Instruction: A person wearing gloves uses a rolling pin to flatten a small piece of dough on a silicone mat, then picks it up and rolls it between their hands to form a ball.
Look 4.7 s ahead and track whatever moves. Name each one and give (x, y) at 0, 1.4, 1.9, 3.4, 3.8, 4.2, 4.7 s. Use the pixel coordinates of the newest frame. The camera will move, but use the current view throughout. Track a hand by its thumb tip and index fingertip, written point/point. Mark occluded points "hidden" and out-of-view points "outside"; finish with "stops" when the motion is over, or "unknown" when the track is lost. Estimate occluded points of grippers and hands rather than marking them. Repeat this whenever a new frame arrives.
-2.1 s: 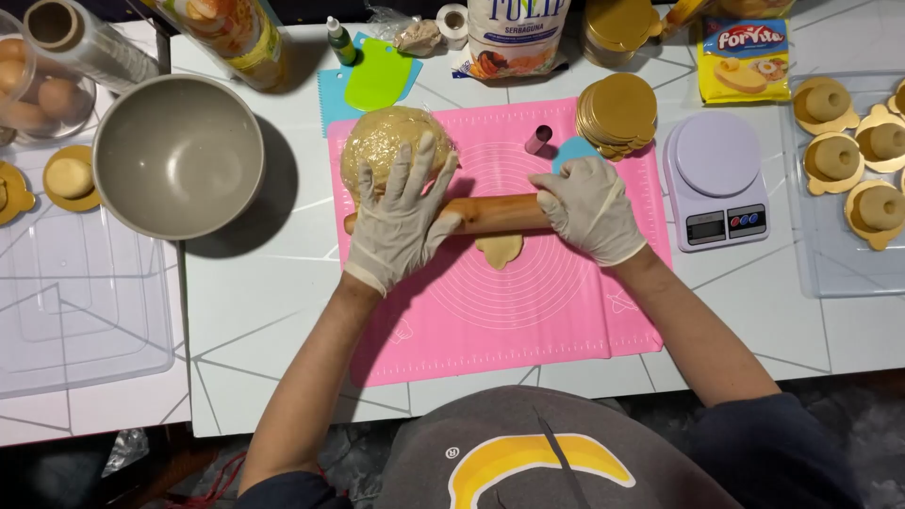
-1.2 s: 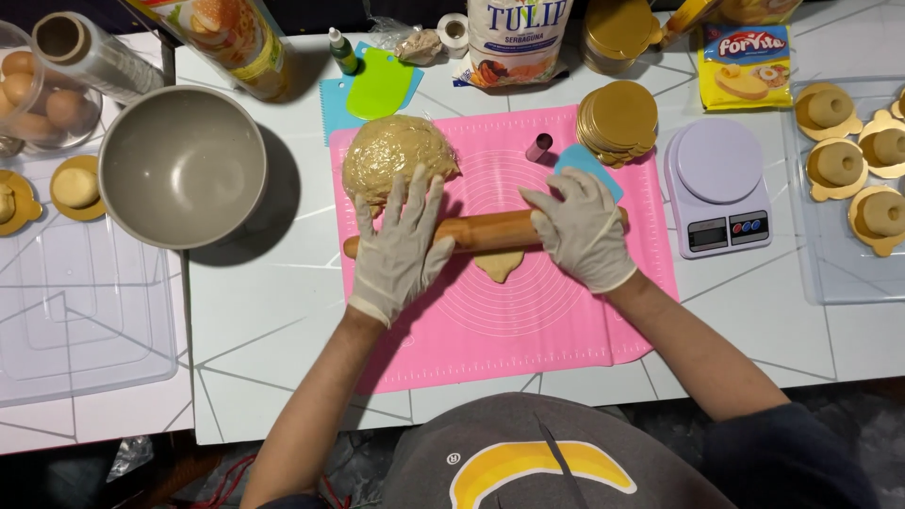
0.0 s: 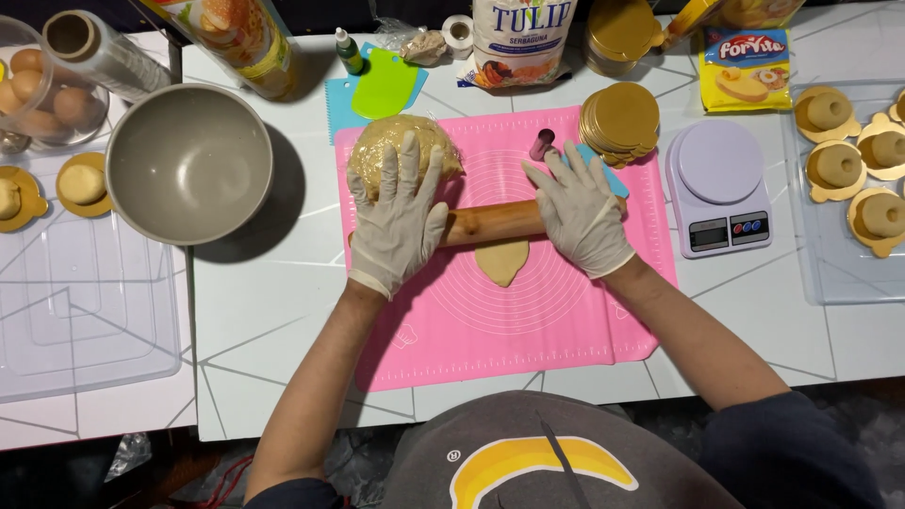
wooden rolling pin: (488, 223) (496, 265) (486, 208) (491, 270) (488, 224) (545, 166) (550, 162)
small piece of dough: (501, 256) (501, 256) (501, 256) (501, 256) (511, 272) (521, 253) (518, 253)
small metal cylinder cutter: (542, 143) (542, 143) (543, 124) (529, 128) stops
left hand: (443, 203)/(438, 150) (457, 303)/(456, 254) (442, 177)/(420, 123) (459, 295)/(459, 258) (488, 254)/(472, 253) (503, 226)/(496, 234) (508, 231)/(505, 226)
right hand: (537, 189)/(527, 154) (548, 293)/(543, 254) (531, 190)/(533, 147) (535, 292)/(540, 247) (540, 271)/(557, 233) (574, 243)/(592, 220) (573, 237)/(590, 215)

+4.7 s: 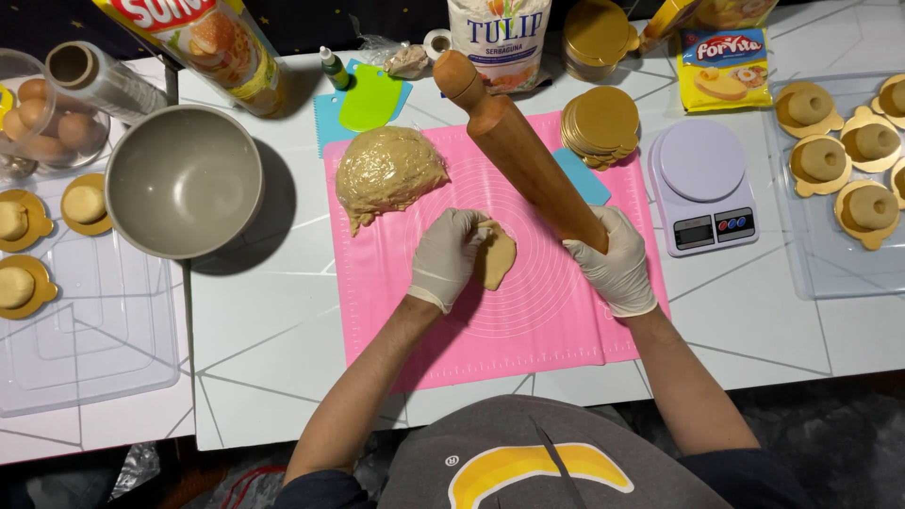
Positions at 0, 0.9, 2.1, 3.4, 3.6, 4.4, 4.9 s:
wooden rolling pin: (532, 167) (523, 164) (477, 230) (464, 228) (467, 260) (463, 237) (471, 266)
small piece of dough: (495, 254) (488, 256) (441, 233) stops
left hand: (496, 235)/(493, 231) (492, 288)/(483, 287) (424, 228)/(406, 174) (431, 218)/(403, 161) (439, 292)/(421, 233) (430, 251)/(412, 196) (438, 304)/(431, 251)
right hand: (557, 239)/(574, 216) (555, 238)/(573, 217) (517, 249)/(519, 201) (509, 204)/(500, 164) (522, 276)/(515, 232) (514, 230)/(507, 188) (531, 283)/(525, 247)

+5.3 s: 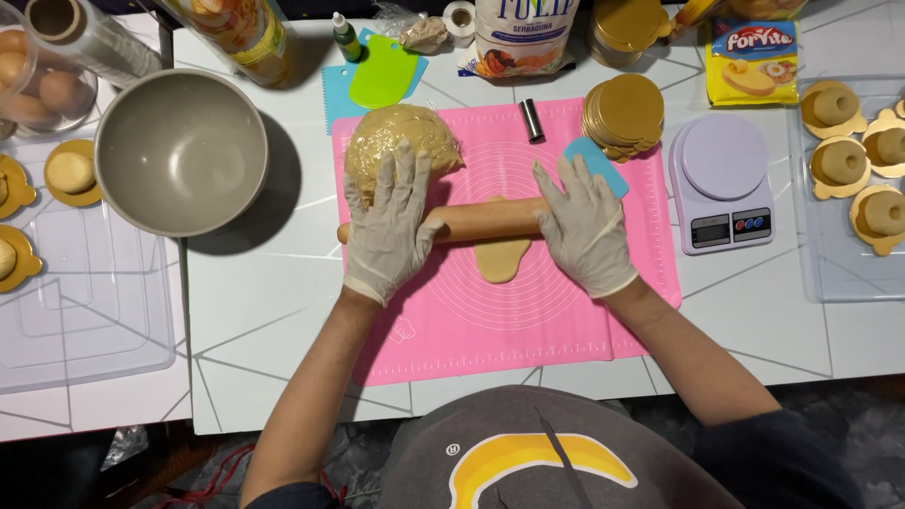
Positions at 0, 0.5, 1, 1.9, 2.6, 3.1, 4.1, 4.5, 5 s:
wooden rolling pin: (482, 222) (489, 291) (480, 229) (483, 220) (492, 273) (487, 215) (485, 216) (485, 246) (486, 245)
left hand: (440, 214)/(425, 157) (454, 332)/(456, 298) (444, 193)/(420, 129) (450, 182)/(434, 126) (462, 305)/(468, 257) (454, 180)/(440, 123) (445, 183)/(427, 129) (449, 252)/(441, 198) (448, 240)/(444, 192)
right hand: (538, 210)/(533, 167) (561, 320)/(560, 296) (543, 184)/(537, 150) (537, 185)/(539, 136) (553, 315)/(560, 270) (543, 193)/(546, 147) (541, 193)/(538, 150) (549, 261)/(544, 221) (541, 230)/(549, 217)

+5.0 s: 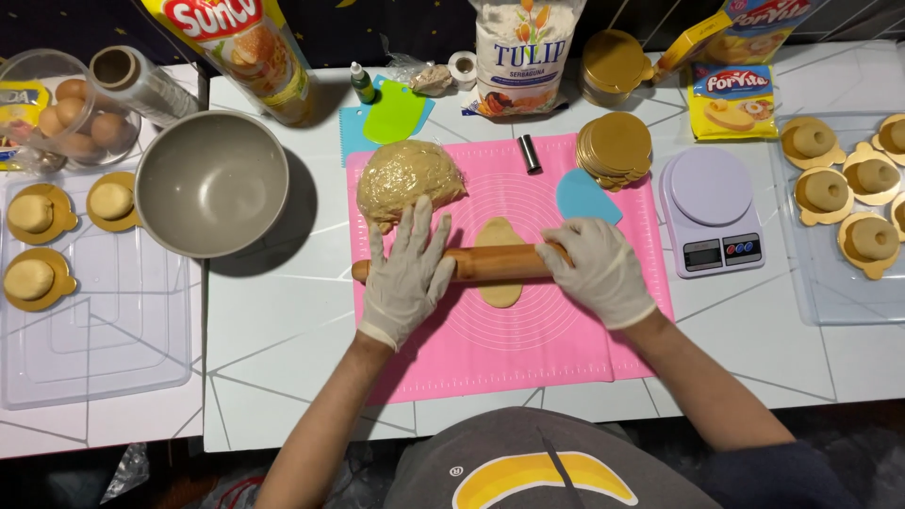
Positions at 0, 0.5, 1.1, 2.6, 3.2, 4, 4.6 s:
wooden rolling pin: (488, 263) (487, 282) (479, 250) (485, 287) (479, 248) (478, 233) (485, 263)
left hand: (451, 258)/(448, 213) (448, 296)/(451, 230) (438, 219)/(440, 166) (461, 312)/(447, 257) (455, 234)/(439, 180) (438, 200)/(412, 147) (452, 264)/(438, 212)
right hand: (540, 249)/(547, 237) (533, 293)/(529, 251) (526, 212)/(518, 180) (537, 307)/(538, 262) (527, 227)/(517, 189) (524, 198)/(517, 167) (523, 278)/(539, 228)

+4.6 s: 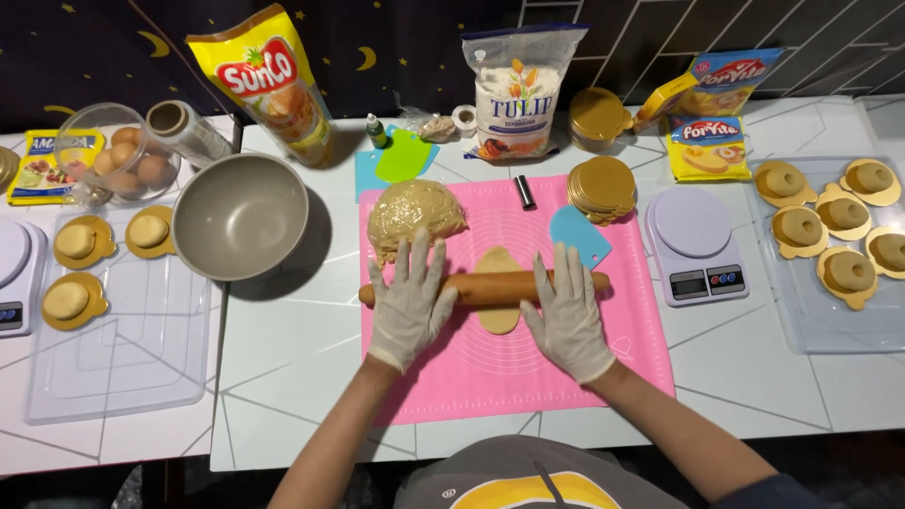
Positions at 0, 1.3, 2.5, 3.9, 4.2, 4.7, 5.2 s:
wooden rolling pin: (484, 288) (460, 247) (332, 208) stops
small piece of dough: (498, 311) (498, 311) (495, 292) (515, 248) (511, 246) (500, 244) (507, 243)
left hand: (454, 289)/(442, 241) (438, 278)/(414, 235) (345, 236)/(310, 242) (502, 261)/(503, 256) (488, 254)/(489, 252) (489, 256)/(483, 240) (520, 273)/(475, 210)
right hand: (519, 303)/(533, 256) (545, 299)/(536, 286) (506, 264)/(495, 259) (530, 236)/(534, 205) (528, 234)/(529, 208) (509, 274)/(508, 239) (511, 263)/(506, 246)

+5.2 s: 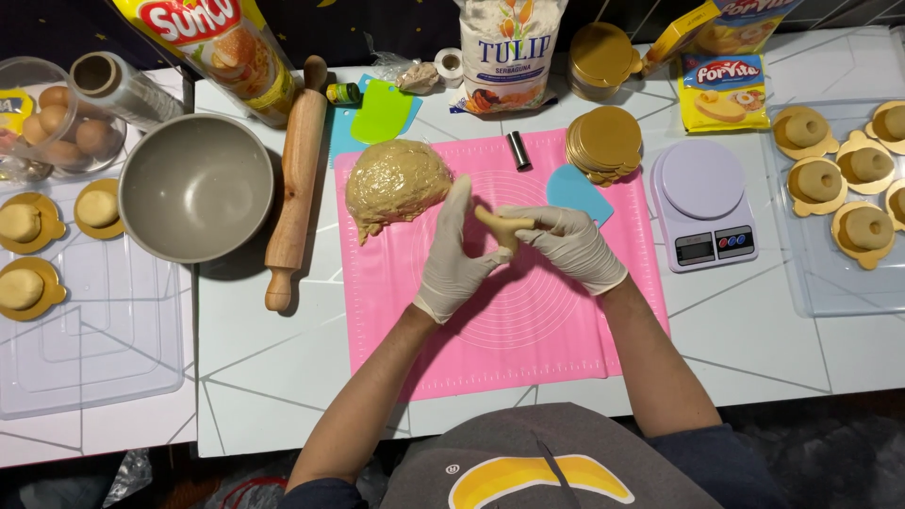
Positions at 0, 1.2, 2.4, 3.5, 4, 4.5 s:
wooden rolling pin: (297, 182) (297, 182) (297, 182) (318, 176) stops
small piece of dough: (502, 228) (478, 226) (498, 209) (492, 213) (491, 221) (483, 224)
gray mixing bowl: (197, 188) (197, 188) (195, 185) (221, 172) stops
left hand: (517, 249)/(465, 179) (480, 206)/(493, 194) (286, 179)/(227, 159) (318, 172)/(255, 144) (516, 256)/(491, 208) (493, 236)/(478, 202)
right hand: (507, 238)/(501, 219) (491, 228)/(491, 208) (484, 225)/(487, 200) (481, 232)/(484, 203) (481, 257)/(487, 194) (489, 248)/(488, 209)

